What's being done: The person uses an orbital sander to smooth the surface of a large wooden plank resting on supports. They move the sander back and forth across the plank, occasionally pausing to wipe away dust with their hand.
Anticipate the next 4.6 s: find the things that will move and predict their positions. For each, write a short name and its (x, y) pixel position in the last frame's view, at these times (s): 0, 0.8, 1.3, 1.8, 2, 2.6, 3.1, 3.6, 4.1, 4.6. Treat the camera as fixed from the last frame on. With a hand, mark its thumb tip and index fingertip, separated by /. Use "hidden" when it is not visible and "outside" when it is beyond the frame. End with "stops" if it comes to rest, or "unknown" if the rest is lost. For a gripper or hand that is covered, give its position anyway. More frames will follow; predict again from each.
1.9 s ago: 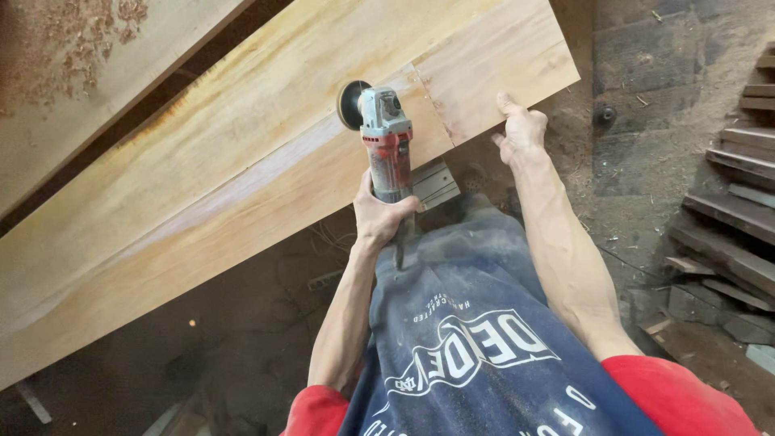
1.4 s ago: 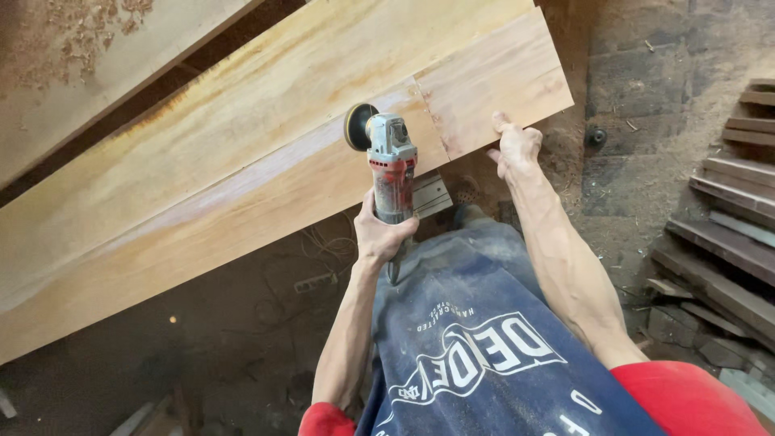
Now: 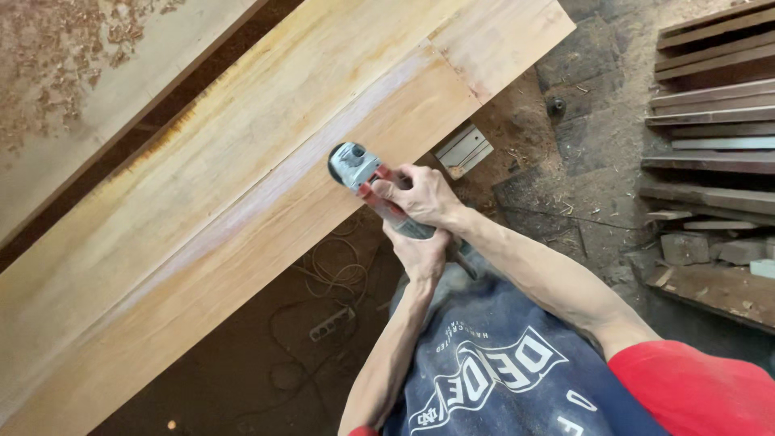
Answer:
grey and red corded disc sander: (380, 193) (395, 187) (522, 93) (559, 57) (526, 67) (496, 127) (491, 100) (353, 133) (393, 40) (310, 128)
left hand: (447, 212)/(398, 197) (433, 240)/(410, 226) (351, 172)/(313, 144) (356, 169)/(317, 144) (355, 170)/(317, 146) (349, 170)/(317, 149) (351, 166)/(318, 145) (299, 185)/(263, 168) (300, 179)/(255, 164) (297, 170)/(249, 162)
right hand: (377, 188)/(394, 179) (395, 205)/(399, 161) (498, 110)/(529, 78) (532, 68)/(563, 40) (504, 82)/(525, 53) (475, 147)/(497, 107) (464, 126)/(491, 80) (346, 159)/(352, 107) (375, 67)/(384, 37) (304, 152)/(312, 100)

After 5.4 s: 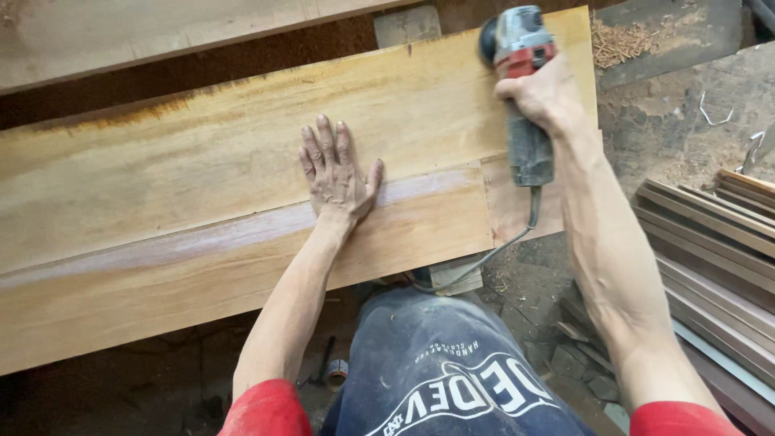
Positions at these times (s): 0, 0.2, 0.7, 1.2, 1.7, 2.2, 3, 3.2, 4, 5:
grey and red corded disc sander: (523, 79) (413, 83) (510, 57) (583, 56) (456, 103) (581, 101) (504, 120) (481, 141) (566, 148) (318, 232)
left hand: (379, 166)/(338, 122) (384, 162)/(344, 118) (373, 156)/(332, 114) (368, 158)/(328, 117) (408, 149)/(370, 106) (412, 151)/(377, 107) (400, 150)/(374, 113) (405, 154)/(381, 117) (374, 151)/(354, 119) (321, 205)/(329, 197)
right hand: (499, 93)/(524, 66) (400, 106)/(432, 61) (484, 70)/(512, 39) (557, 63)/(585, 42) (438, 116)/(471, 82) (556, 108)/(583, 85) (490, 133)/(510, 110) (468, 156)/(499, 121) (543, 158)/(560, 137) (298, 245)/(330, 208)

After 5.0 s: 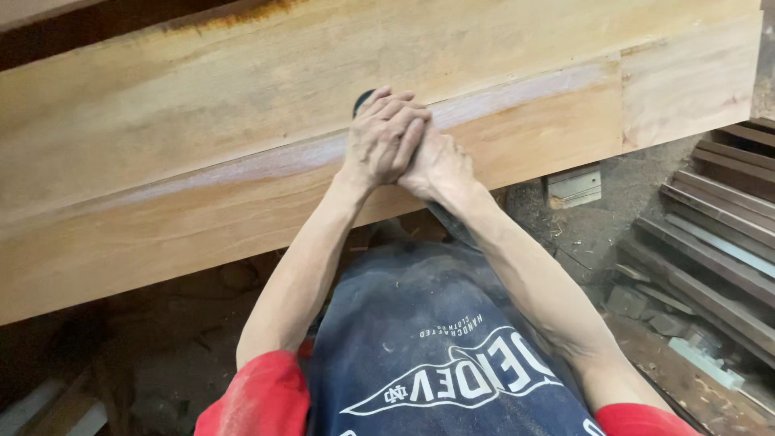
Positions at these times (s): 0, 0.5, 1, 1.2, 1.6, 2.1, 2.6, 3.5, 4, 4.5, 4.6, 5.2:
grey and red corded disc sander: (409, 155) (611, 150) (635, 172) (571, 163) (451, 148) (582, 182) (709, 212) (529, 212) (565, 214) (665, 195) (646, 188) (661, 165)
left hand: (418, 125)/(423, 117) (659, 128)/(655, 121) (681, 157)/(675, 152) (612, 143)/(611, 137) (461, 114)/(471, 108) (613, 166)/(622, 160) (752, 209)/(750, 201) (550, 188)/(555, 183) (523, 178)/(523, 156) (514, 183)/(510, 144) (516, 184)/(512, 144) (531, 191)/(521, 150)
right hand: (390, 169)/(418, 132) (579, 162)/(606, 131) (606, 181)/(637, 155) (545, 172)/(567, 155) (429, 158)/(449, 134) (563, 191)/(585, 176) (686, 226)/(711, 206) (513, 220)/(522, 205) (560, 231)/(575, 208) (649, 200)/(680, 189) (639, 195)/(663, 187) (650, 172)/(674, 159)

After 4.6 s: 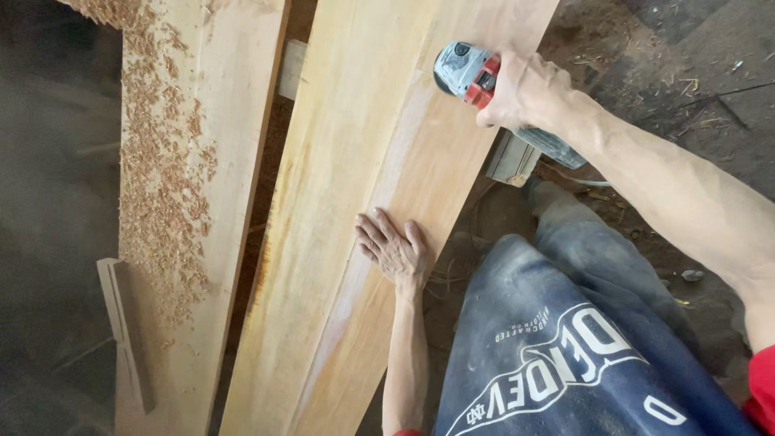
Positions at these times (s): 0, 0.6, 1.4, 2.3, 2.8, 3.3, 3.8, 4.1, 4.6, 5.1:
grey and red corded disc sander: (494, 90) (468, 73) (331, 315) (404, 264) (417, 181) (361, 337) (343, 405) (368, 363) (471, 200) (495, 161)
left hand: (409, 223)/(371, 209) (419, 220)/(378, 208) (336, 346)/(313, 348) (382, 239)/(380, 224) (407, 152)/(406, 144) (336, 326)/(328, 310) (316, 407)/(312, 395) (341, 356)/(335, 347) (465, 172)/(461, 161) (492, 126)/(490, 118)
right hand: (490, 114)/(515, 52) (461, 101)/(476, 40) (344, 337)/(322, 292) (405, 282)/(403, 236) (425, 217)/(407, 157) (372, 356)/(354, 320) (358, 404)/(335, 373) (379, 367)/(358, 323) (470, 217)/(470, 155) (484, 186)/(485, 123)

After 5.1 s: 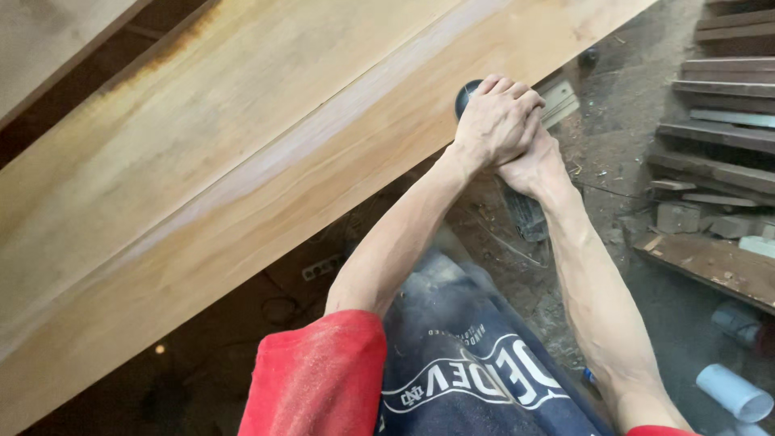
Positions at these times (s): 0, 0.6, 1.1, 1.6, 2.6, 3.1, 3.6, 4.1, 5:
grey and red corded disc sander: (505, 145) (267, 265) (346, 171) outside (216, 224) (317, 129) (521, 7) (284, 87) outside
left hand: (533, 113)/(532, 108) (246, 237)/(250, 226) (272, 190)/(240, 177) (296, 183)/(248, 166) (205, 241)/(167, 241) (253, 168)/(191, 147) (282, 158)/(219, 133) (286, 156)/(220, 132) (300, 133)/(227, 91)
right hand: (481, 159)/(513, 114) (270, 274)/(272, 233) (342, 201)/(360, 149) (514, 24)/outside (217, 249)/(219, 189) (307, 160)/(331, 98) (489, 31)/outside (279, 121)/(293, 45) outside

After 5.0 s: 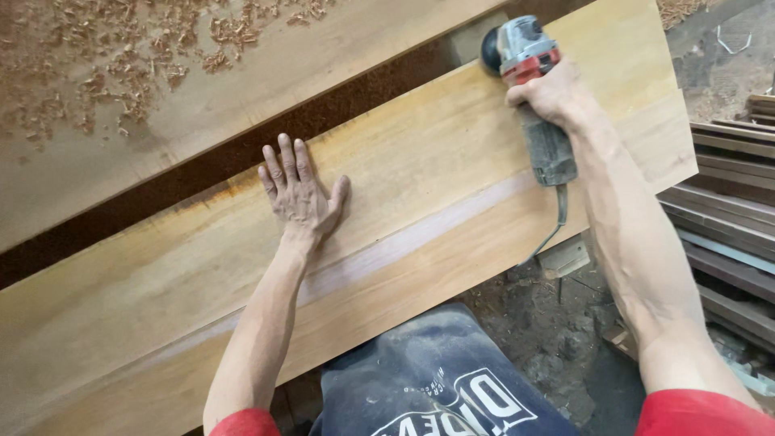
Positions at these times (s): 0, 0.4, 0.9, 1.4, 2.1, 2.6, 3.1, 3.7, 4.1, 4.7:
grey and red corded disc sander: (534, 82) (539, 74) (318, 186) (128, 304) (387, 174) (477, 171) (277, 244) (241, 245) (383, 174) (291, 231)
left hand: (343, 181)/(292, 140) (350, 173)/(300, 133) (278, 217)/(254, 197) (99, 274)/(117, 261) (392, 149)/(396, 141) (487, 149)/(490, 139) (250, 225)/(263, 214) (186, 261)/(133, 246) (219, 249)/(161, 224) (223, 240)/(176, 212)
right hand: (509, 99)/(529, 73) (515, 90)/(527, 68) (301, 209)/(314, 163) (123, 305)/(151, 265) (375, 187)/(387, 161) (463, 185)/(471, 161) (267, 269)/(283, 219) (227, 268)/(249, 217) (365, 188)/(376, 171) (279, 253)/(300, 207)

